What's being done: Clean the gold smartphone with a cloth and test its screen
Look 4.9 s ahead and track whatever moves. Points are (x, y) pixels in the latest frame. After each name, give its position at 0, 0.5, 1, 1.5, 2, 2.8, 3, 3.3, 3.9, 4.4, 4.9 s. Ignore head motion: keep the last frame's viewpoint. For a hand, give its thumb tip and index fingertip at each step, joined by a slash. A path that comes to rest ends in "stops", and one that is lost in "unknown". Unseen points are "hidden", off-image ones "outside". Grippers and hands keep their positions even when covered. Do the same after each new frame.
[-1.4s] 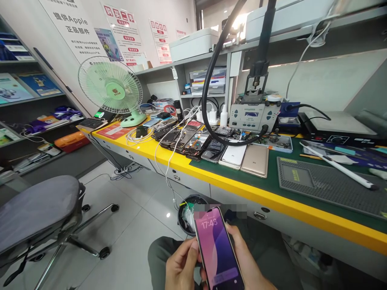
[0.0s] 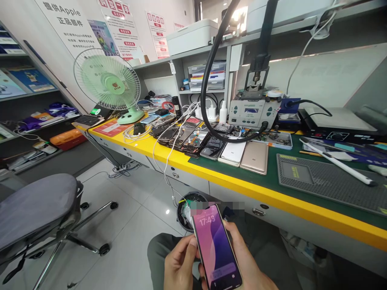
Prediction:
gold smartphone with purple lit screen: (216, 247) (216, 248) (215, 248) (215, 249) (216, 251) (217, 250) (218, 251) (218, 252) (217, 254) stops
left hand: (200, 238)/(202, 238) (199, 239)/(202, 238) (199, 238)/(204, 244) (196, 240)/(192, 228) (193, 241)/(192, 231) (195, 238)/(197, 229) (198, 247)/(196, 230) (197, 253)/(196, 233) (192, 255)/(195, 233) (191, 266)/(194, 236) (190, 265)/(194, 236)
right hand: (218, 221)/(199, 247) (218, 222)/(196, 247) (218, 221)/(198, 247) (217, 223)/(199, 247) (217, 223)/(199, 240) (220, 222)/(203, 238) (220, 221)/(201, 237) (219, 222)/(202, 240) (219, 223)/(202, 247) stops

